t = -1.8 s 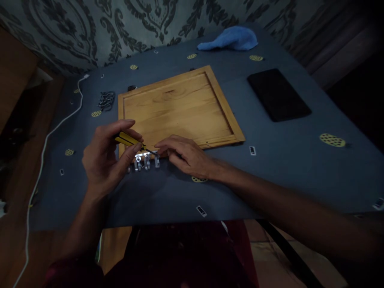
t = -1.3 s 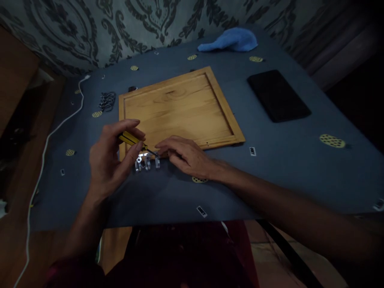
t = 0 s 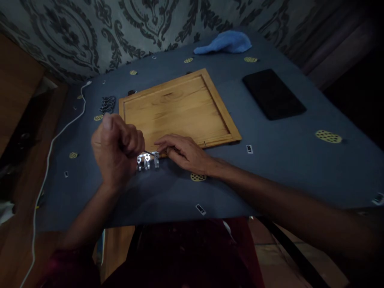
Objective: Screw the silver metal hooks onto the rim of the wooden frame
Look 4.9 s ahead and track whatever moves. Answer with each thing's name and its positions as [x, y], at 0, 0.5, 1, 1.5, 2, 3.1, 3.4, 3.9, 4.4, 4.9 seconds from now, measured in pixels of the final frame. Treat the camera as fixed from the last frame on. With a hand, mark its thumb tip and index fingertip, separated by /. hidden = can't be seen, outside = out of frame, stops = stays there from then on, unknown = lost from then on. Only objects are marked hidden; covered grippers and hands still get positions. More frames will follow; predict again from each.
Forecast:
yellow and black screwdriver: [146, 151] [148, 153] [150, 153] [154, 152] hidden [148, 152] [151, 152] [155, 151] [140, 144] [147, 149]
left hand: [123, 106]/[124, 147] [124, 112]/[128, 150] [139, 115]/[139, 134] [151, 116]/[150, 126] [155, 135]/[160, 139] [137, 118]/[136, 125] [142, 122]/[142, 125] [153, 118]/[153, 125] [126, 106]/[127, 116] [137, 113]/[135, 121]

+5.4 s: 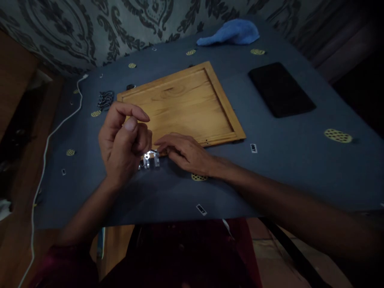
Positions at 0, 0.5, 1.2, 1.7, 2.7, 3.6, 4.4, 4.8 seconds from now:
yellow and black screwdriver: [151, 150] [152, 152] hidden hidden [94, 153] [82, 155] [103, 152] [112, 151]
left hand: [138, 112]/[146, 123] [139, 113]/[141, 128] [150, 123]/[150, 128] [159, 123]/[151, 128] [73, 123]/[74, 128] [63, 135]/[65, 139] [83, 136]/[86, 137] [91, 137]/[95, 138]
right hand: [168, 150]/[154, 147] [168, 150]/[154, 147] [168, 150]/[155, 148] [167, 150]/[157, 151] [172, 146]/[156, 142] [195, 135]/[187, 131] stops

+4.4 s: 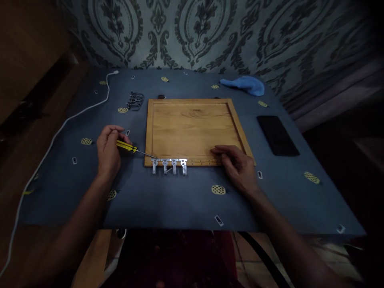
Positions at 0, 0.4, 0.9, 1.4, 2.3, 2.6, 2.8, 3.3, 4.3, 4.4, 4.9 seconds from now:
yellow and black screwdriver: [134, 149] [141, 150] [165, 148] [174, 155] stops
silver metal hook: hidden hidden hidden hidden hidden [130, 105] [129, 110] [127, 125] [191, 157] [190, 161] [195, 154]
left hand: [120, 129]/[122, 130] [126, 132]/[128, 133] [157, 142]/[157, 142] [157, 141]/[154, 136] unknown
right hand: [222, 154]/[214, 149] [221, 154]/[213, 151] [222, 156]/[212, 154] [223, 156]/[214, 154] [209, 148]/[201, 146] [209, 149]/[201, 147] [209, 149]/[201, 147] [209, 149]/[201, 147] [193, 161]/[185, 159] [193, 162]/[186, 158] [200, 156]/[193, 156]

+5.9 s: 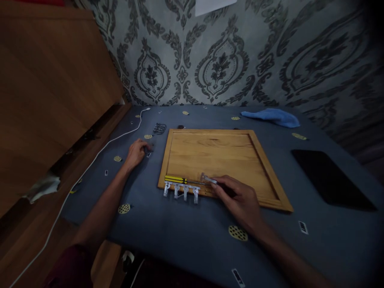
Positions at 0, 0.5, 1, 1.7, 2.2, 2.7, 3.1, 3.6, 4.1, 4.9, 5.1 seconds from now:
silver metal hook: [208, 179] [209, 178] [210, 177] [202, 180] [200, 180] [202, 177] [212, 188] [210, 196] [214, 201] [207, 200] [208, 200]
left hand: [151, 147]/[149, 142] [149, 150]/[147, 146] [148, 153]/[147, 149] [139, 151]/[144, 154] [186, 169]/[187, 169] [192, 169]/[192, 174] [206, 189]/[205, 192] [208, 206]/[210, 205] [208, 207]/[216, 206] [204, 206]/[205, 194] [206, 206]/[209, 194]
right hand: [211, 182]/[206, 181] [212, 182]/[207, 181] [213, 181]/[209, 179] [215, 180]/[211, 185] [209, 187]/[202, 182] [210, 185]/[204, 175] [212, 205]/[203, 197] [209, 211]/[201, 205] [211, 209]/[206, 204] stops

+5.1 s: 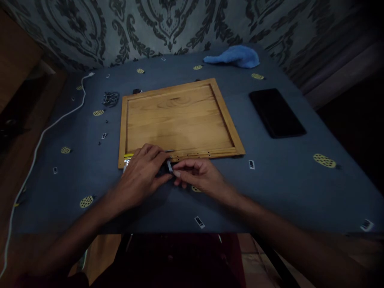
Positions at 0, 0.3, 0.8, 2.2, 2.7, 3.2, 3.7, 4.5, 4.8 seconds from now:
left hand: [170, 172]/[172, 159] [172, 172]/[171, 160] [169, 174]/[166, 158] [172, 174]/[169, 157] [171, 173]/[169, 156] [171, 174]/[170, 157] [152, 152]/[152, 150] [174, 176]/[168, 157] [174, 175]/[168, 159]
right hand: [169, 175]/[169, 172] [168, 176]/[170, 174] [167, 174]/[172, 178] [172, 171]/[169, 173] [180, 169]/[171, 166] [180, 170]/[167, 166] [183, 170]/[169, 167] [182, 171]/[167, 168] [181, 173]/[167, 169]

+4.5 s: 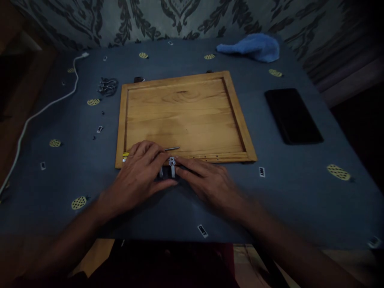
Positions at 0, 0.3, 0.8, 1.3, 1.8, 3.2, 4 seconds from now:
yellow and black screwdriver: [167, 150] [167, 150] [167, 150] [167, 150] [151, 152] [152, 122] [152, 122]
left hand: [177, 180]/[171, 158] [178, 179]/[171, 161] [178, 178]/[171, 161] [166, 166]/[161, 152] [139, 151]/[140, 152] [132, 118]/[133, 118] [106, 120]/[103, 113]
right hand: [186, 175]/[170, 171] [184, 176]/[170, 171] [184, 175]/[170, 169] [186, 173]/[172, 170] [188, 173]/[172, 170] [193, 171]/[172, 169] [192, 171]/[171, 170]

